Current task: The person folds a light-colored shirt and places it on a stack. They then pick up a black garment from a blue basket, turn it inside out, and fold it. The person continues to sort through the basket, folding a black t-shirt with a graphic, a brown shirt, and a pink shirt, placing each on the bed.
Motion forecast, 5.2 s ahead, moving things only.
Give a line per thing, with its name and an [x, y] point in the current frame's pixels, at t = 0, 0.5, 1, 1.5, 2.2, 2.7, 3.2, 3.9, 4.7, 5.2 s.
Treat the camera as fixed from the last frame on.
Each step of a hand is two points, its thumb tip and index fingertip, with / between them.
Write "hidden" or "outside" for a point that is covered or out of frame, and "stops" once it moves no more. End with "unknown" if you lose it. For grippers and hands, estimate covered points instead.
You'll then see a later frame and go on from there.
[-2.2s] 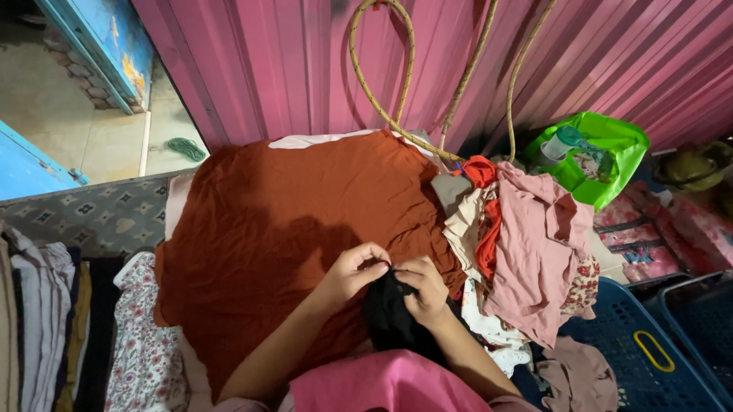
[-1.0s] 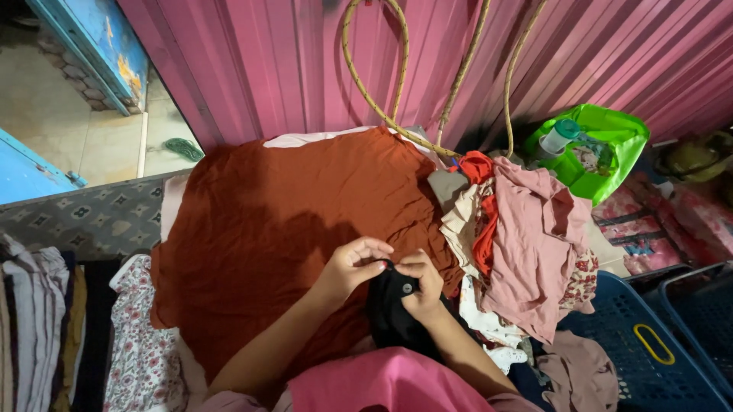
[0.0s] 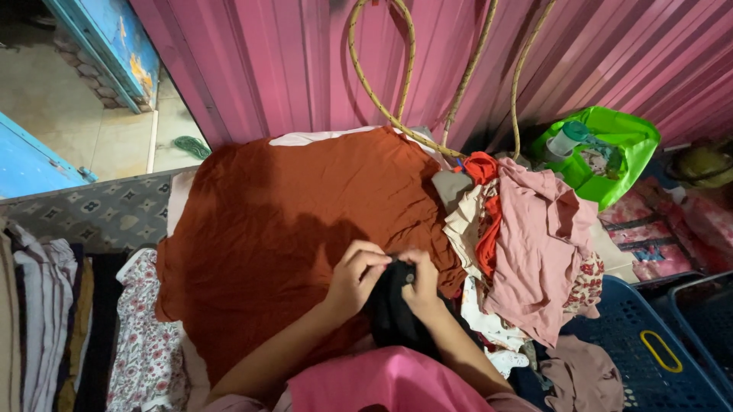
black baby romper with white lace collar: [396, 307] [392, 299] [393, 305] [396, 312] [397, 315] [395, 317] [395, 319] [398, 317] [403, 313] [366, 236]
left hand: [385, 266]/[387, 262] [368, 265]/[375, 244] [370, 269]/[367, 264] [375, 281]/[378, 274] [382, 282]/[381, 275] [383, 283]/[377, 272] [389, 281]/[389, 277] [387, 280]/[385, 280] [386, 269]/[391, 260] [279, 158]/[269, 151]
right hand: [403, 269]/[403, 258] [403, 258]/[399, 245] [400, 268]/[398, 255] [385, 282]/[387, 268] [391, 282]/[394, 269] [392, 290]/[395, 277] [391, 294]/[394, 281] [394, 283]/[401, 275] [402, 275]/[407, 266] [435, 242]/[448, 219]

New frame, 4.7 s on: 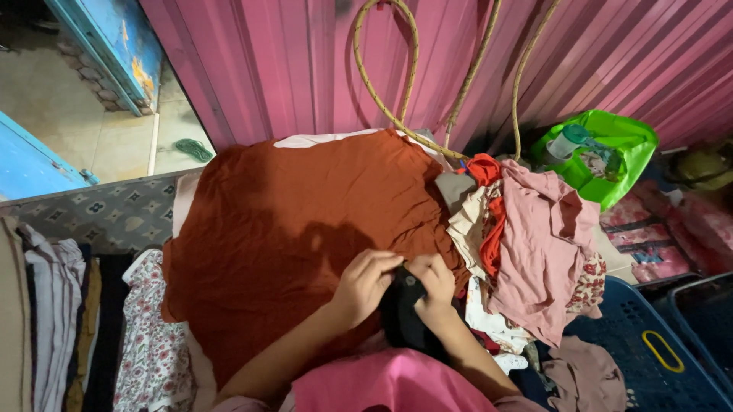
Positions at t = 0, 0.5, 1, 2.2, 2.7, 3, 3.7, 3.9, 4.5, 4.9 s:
black baby romper with white lace collar: [407, 314] [369, 237] [311, 227] [333, 241] [369, 245] [373, 240] [376, 259] [364, 251] [380, 194] [365, 150]
left hand: [390, 270]/[395, 261] [284, 159]/[275, 152] [345, 253]/[330, 244] [367, 256]/[384, 231] [416, 332]/[434, 312] [414, 330]/[427, 313] [353, 212]/[355, 202] [321, 189]/[334, 190] [332, 209]/[327, 199] [380, 229]/[354, 207]
right hand: [405, 276]/[410, 267] [438, 244]/[451, 221] [398, 273]/[402, 260] [361, 245]/[355, 246] [366, 252]/[357, 249] [384, 301]/[374, 293] [383, 253]/[372, 241] [388, 256]/[377, 242] [428, 160]/[403, 148] [412, 121]/[395, 126]

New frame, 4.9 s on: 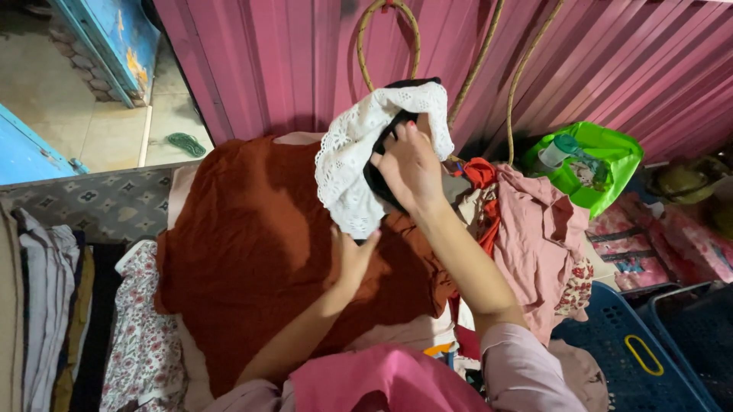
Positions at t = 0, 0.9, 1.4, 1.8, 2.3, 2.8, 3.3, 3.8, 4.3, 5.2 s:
black baby romper with white lace collar: [366, 154] [340, 242] [348, 245] [351, 245] [348, 246] [338, 241] stops
left hand: [378, 232]/[351, 210] [246, 228]/[237, 225] [348, 241]/[340, 242] [338, 229]/[338, 235] [338, 229]/[332, 238] [341, 251]/[336, 251] [341, 263]/[341, 261] [347, 270]/[342, 267] [350, 267]/[349, 270] [324, 255]/[314, 255]
right hand: [413, 127]/[398, 132] [393, 216]/[389, 209] [388, 233]/[396, 233] [379, 229]/[381, 229] [360, 223]/[363, 221] [347, 250]/[349, 249] [352, 258]/[353, 256] [349, 267]/[352, 264] [356, 263]/[353, 266] [359, 232]/[358, 236]

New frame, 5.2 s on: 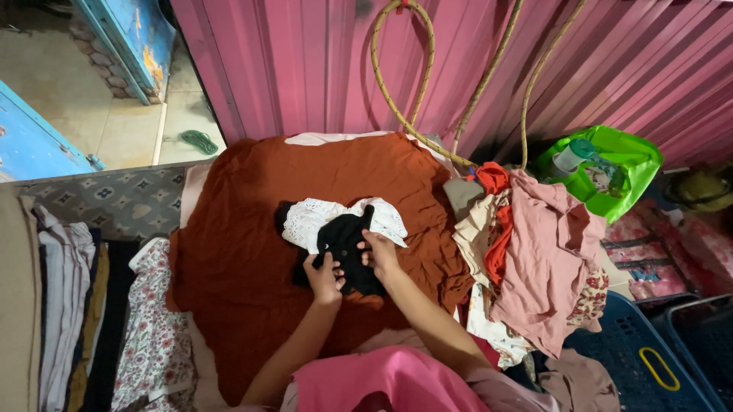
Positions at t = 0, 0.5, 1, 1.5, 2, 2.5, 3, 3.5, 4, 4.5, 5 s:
black baby romper with white lace collar: [344, 244] [341, 244] [339, 243] [339, 245] [339, 247] [340, 250] [348, 258] [459, 198] [556, 219] [579, 248] [604, 252]
left hand: [329, 253]/[319, 253] [332, 242]/[334, 242] [339, 247]/[336, 244] [341, 250]/[337, 245] [343, 265]/[336, 263] [344, 273]/[343, 275] [331, 255]/[317, 238] [447, 217]/[433, 165] [529, 103]/[511, 75] [548, 212]/[565, 181] [535, 219]/[541, 187]
right hand: [364, 231]/[364, 235] [347, 237]/[353, 235] [350, 239]/[348, 244] [350, 248]/[351, 248] [346, 263]/[346, 261] [352, 264]/[352, 262] [374, 241]/[364, 219] [449, 195]/[469, 172] [481, 286]/[478, 258] [541, 357]/[542, 353] outside

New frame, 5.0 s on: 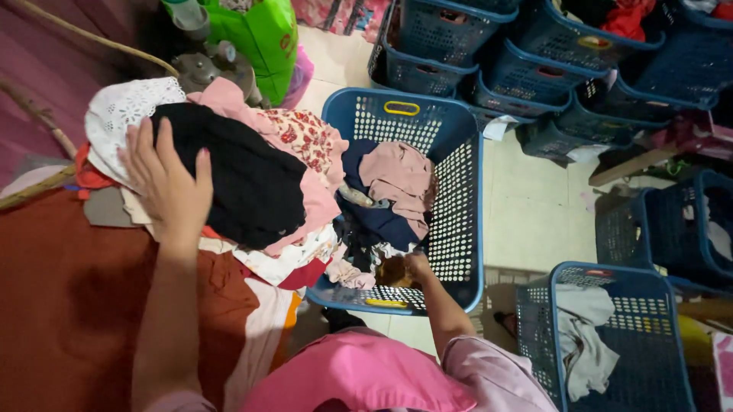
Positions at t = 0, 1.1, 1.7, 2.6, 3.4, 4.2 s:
black HAPPY dinosaur shorts with teal waistband: hidden [417, 210] [377, 217] [345, 224] [301, 208] [315, 224]
left hand: [206, 152]/[165, 123] [363, 242]/[364, 231] [333, 194]/[332, 185] [331, 219]/[326, 192] [247, 187]/[266, 178] [248, 237]/[236, 231]
right hand: [408, 248]/[405, 256] [435, 185]/[431, 171] [426, 205]/[425, 185] [354, 177]/[328, 187] [340, 168]/[336, 163] [361, 145]/[371, 147]

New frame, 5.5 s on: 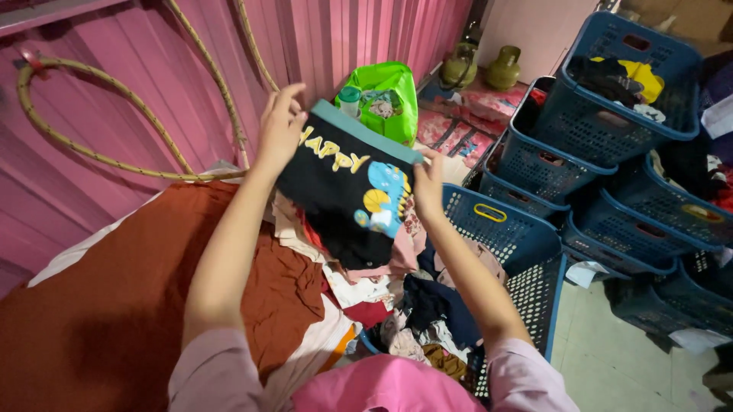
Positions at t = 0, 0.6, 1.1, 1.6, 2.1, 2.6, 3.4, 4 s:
black HAPPY dinosaur shorts with teal waistband: [347, 174] [348, 190] [352, 204] [371, 198] stops
small black garment with orange graphic: [421, 307] [421, 307] [421, 307] [421, 307] [421, 307] [430, 312] [435, 283] [362, 306]
left hand: [306, 117]/[304, 88] [307, 163]/[297, 164] [351, 188]/[350, 164] [319, 201]/[303, 173] [391, 273]/[392, 257] [389, 280]/[396, 269] [378, 249]/[384, 247] [317, 262]/[326, 278]
right hand: [416, 162]/[419, 151] [386, 229]/[376, 217] [365, 240]/[360, 219] [460, 295]/[460, 295] [422, 324]/[425, 305] [433, 300]/[428, 299] [448, 265]/[442, 261] [365, 269]/[367, 273]

